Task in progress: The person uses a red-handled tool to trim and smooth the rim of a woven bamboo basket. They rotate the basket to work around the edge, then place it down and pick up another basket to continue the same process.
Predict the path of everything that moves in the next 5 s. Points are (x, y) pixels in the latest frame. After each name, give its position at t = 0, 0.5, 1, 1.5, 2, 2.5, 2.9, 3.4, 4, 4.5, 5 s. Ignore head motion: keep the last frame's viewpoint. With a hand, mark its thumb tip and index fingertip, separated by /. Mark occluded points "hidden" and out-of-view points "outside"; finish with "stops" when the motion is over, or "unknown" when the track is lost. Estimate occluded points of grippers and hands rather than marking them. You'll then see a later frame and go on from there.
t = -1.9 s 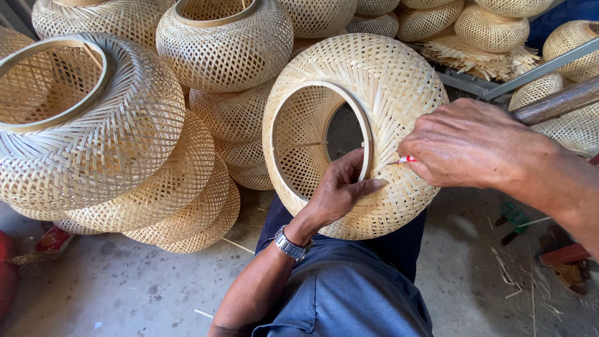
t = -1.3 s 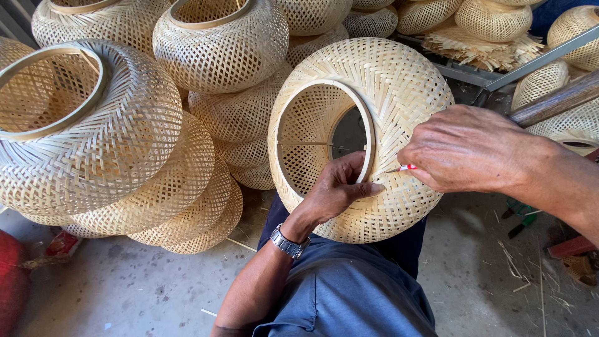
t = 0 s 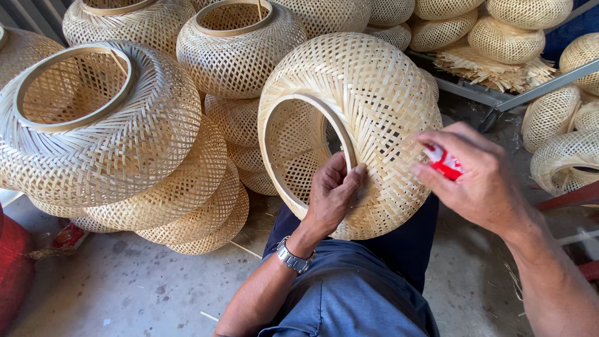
round woven bamboo basket: (349, 136) (339, 128) (324, 127) (338, 136) (324, 114) (322, 110) (332, 121) (340, 125) (351, 138) (347, 136) (333, 131)
knife with red-and-white wrap and wooden handle: (444, 162) (454, 154) (446, 153) (455, 146) (470, 149) (459, 149) (438, 146) (443, 154) (460, 155) (438, 163) (398, 163)
left hand: (362, 167)/(366, 168) (358, 159)/(361, 152) (356, 163)/(357, 158) (269, 129)/(298, 131) (322, 117)/(322, 114) (371, 155)/(366, 152) (385, 175)/(378, 172) (344, 152)/(349, 137) (352, 149)/(348, 128) (366, 154)/(355, 127) (372, 147)/(355, 125)
right hand: (410, 170)/(416, 139) (420, 152)/(436, 125) (412, 154)/(430, 118) (425, 161)/(430, 127) (445, 152)/(450, 127) (428, 153)/(439, 128) (399, 156)/(439, 108) (402, 157)/(438, 116) (440, 155)/(458, 137) (427, 169)/(429, 142) (397, 178)/(402, 151)

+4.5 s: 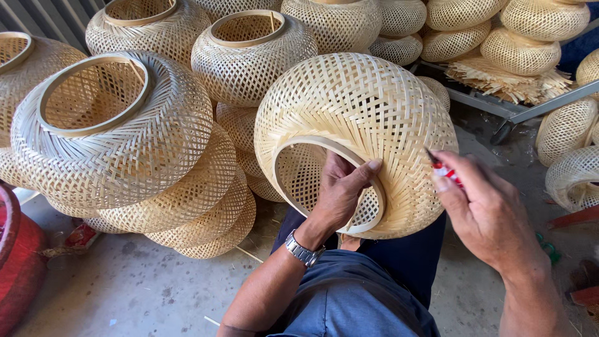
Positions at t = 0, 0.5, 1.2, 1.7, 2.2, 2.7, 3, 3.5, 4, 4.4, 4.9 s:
round woven bamboo basket: (356, 145) (343, 140) (342, 140) (340, 142) (338, 140) (336, 141) (339, 140) (347, 143) (348, 146) (352, 146) (355, 144)
knife with red-and-white wrap and wooden handle: (446, 174) (406, 174) (400, 165) (394, 161) (396, 156) (418, 164) (398, 155) (475, 131) (460, 145) (468, 146) (427, 190)
left hand: (375, 164)/(364, 136) (380, 156)/(364, 134) (382, 158)/(367, 140) (382, 158)/(367, 142) (381, 154)/(370, 141) (382, 156)/(369, 142) (381, 157)/(368, 143) (367, 156)/(363, 146) (377, 154)/(369, 142) (338, 153)/(349, 152) (351, 149)/(360, 148)
right hand: (436, 180)/(438, 153) (405, 189)/(411, 162) (397, 178)/(404, 157) (391, 174)/(400, 156) (393, 165)/(400, 154) (405, 142)/(399, 157) (401, 161)/(398, 151) (437, 134)/(467, 103) (429, 148)/(440, 136) (438, 148)/(446, 145) (402, 204)/(403, 159)

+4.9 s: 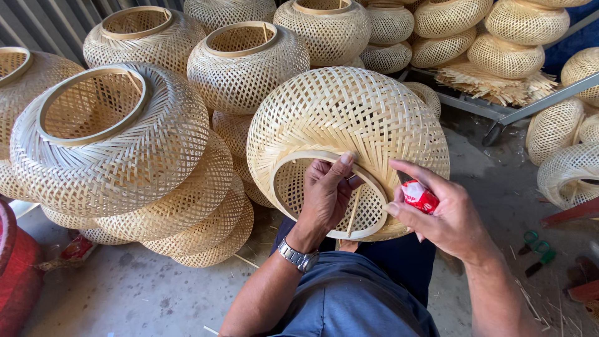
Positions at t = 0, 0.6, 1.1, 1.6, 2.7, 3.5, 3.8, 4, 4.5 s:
round woven bamboo basket: (348, 153) (345, 152) (324, 127) (331, 136) (317, 133) (309, 134) (300, 134) (294, 141) (317, 137)
knife with red-and-white wrap and wooden handle: (419, 197) (412, 200) (457, 155) (439, 146) (387, 175) (377, 173) (419, 158) (411, 158) (420, 143)
left hand: (344, 157)/(354, 156) (342, 156)/(352, 153) (379, 183)/(375, 185) (387, 201)/(378, 193) (337, 153)/(346, 154) (328, 149)/(338, 152) (351, 159)/(347, 151) (356, 158)/(354, 151) (372, 171)/(372, 170)
right hand: (395, 210)/(395, 167) (388, 218)/(388, 163) (421, 166)/(443, 122) (403, 164)/(426, 112) (381, 173)/(378, 175) (371, 179)/(376, 183) (390, 157)/(412, 137) (386, 164)/(407, 127) (383, 159)/(417, 105)

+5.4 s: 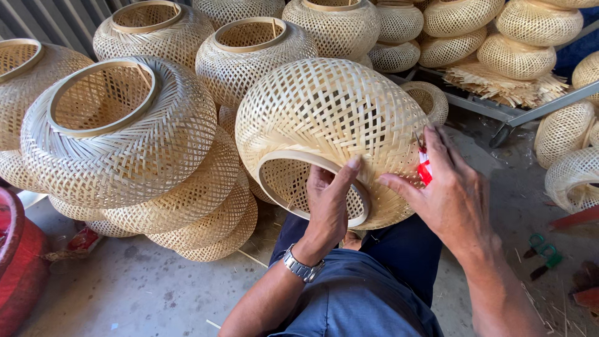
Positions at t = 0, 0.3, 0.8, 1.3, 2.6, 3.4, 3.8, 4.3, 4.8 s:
round woven bamboo basket: (333, 143) (336, 140) (335, 141) (335, 143) (358, 156) (360, 155) (348, 149) stops
knife with red-and-white wrap and wooden handle: (424, 168) (435, 167) (422, 169) (411, 163) (405, 161) (408, 164) (428, 175) (421, 177) (422, 176)
left hand: (351, 163)/(343, 149) (352, 159)/(348, 144) (353, 157)/(347, 141) (353, 156)/(348, 139) (371, 168)/(367, 146) (373, 170)/(367, 148) (360, 157)/(356, 140) stops
right hand: (384, 179)/(432, 125) (409, 164)/(431, 129) (416, 182)/(419, 156) (411, 182)/(410, 142) (394, 188)/(380, 150) (398, 191)/(385, 155) (403, 195)/(397, 160) (400, 190)/(398, 159) (392, 196)/(394, 151)

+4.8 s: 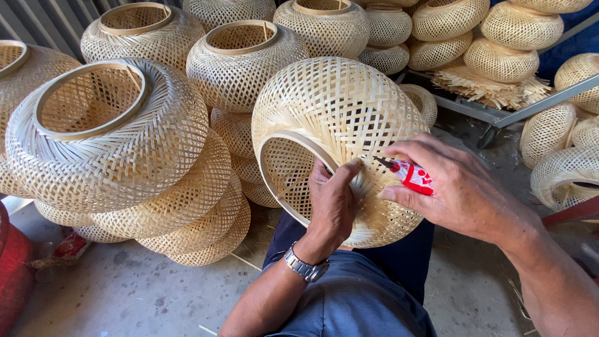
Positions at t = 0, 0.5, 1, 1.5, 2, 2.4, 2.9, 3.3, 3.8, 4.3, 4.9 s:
round woven bamboo basket: (343, 152) (343, 152) (345, 154) (345, 153) (347, 152) (346, 153) (347, 154) (348, 154) (348, 148) (332, 138) (333, 142)
knife with red-and-white wrap and wooden handle: (416, 178) (423, 174) (419, 178) (410, 177) (407, 171) (402, 170) (403, 175) (443, 168) (423, 179) (414, 170) (412, 153)
left hand: (354, 163)/(348, 144) (359, 164)/(351, 145) (360, 166)/(354, 148) (361, 167)/(353, 150) (365, 170)/(355, 152) (368, 172)/(357, 151) (369, 177)/(359, 153) (365, 179)/(358, 153) (365, 170)/(356, 145) (364, 164)/(353, 146) (360, 161)/(347, 135)
right hand: (387, 197)/(389, 153) (403, 186)/(411, 152) (397, 190)/(407, 155) (404, 197)/(409, 160) (411, 187)/(414, 157) (416, 186)/(421, 155) (404, 184)/(424, 171) (426, 179)/(443, 155) (419, 200)/(420, 164) (403, 178)/(405, 160) (411, 169)/(416, 132)

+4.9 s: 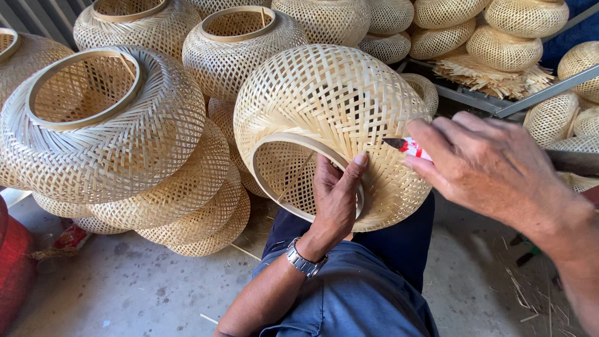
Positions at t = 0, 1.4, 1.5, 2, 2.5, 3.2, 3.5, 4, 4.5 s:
round woven bamboo basket: (334, 138) (350, 147) (351, 147) (349, 148) (352, 150) (357, 153) (360, 154) stops
knife with red-and-white wrap and wooden handle: (415, 150) (401, 157) (400, 158) (396, 159) (401, 156) (398, 151) (401, 154) (402, 149) (427, 129)
left hand: (361, 157)/(348, 130) (375, 165)/(369, 142) (375, 164)/(369, 142) (372, 165)/(369, 143) (375, 163)/(371, 144) (376, 163)/(374, 144) (373, 163)/(370, 144) (378, 162)/(371, 140) (370, 158)/(365, 146)
right hand: (414, 166)/(419, 128) (398, 178)/(391, 151) (398, 181)/(394, 152) (397, 182)/(390, 153) (397, 174)/(392, 154) (410, 128)/(402, 118) (410, 126)/(412, 120) (415, 127)/(413, 118) (404, 147)/(419, 114)

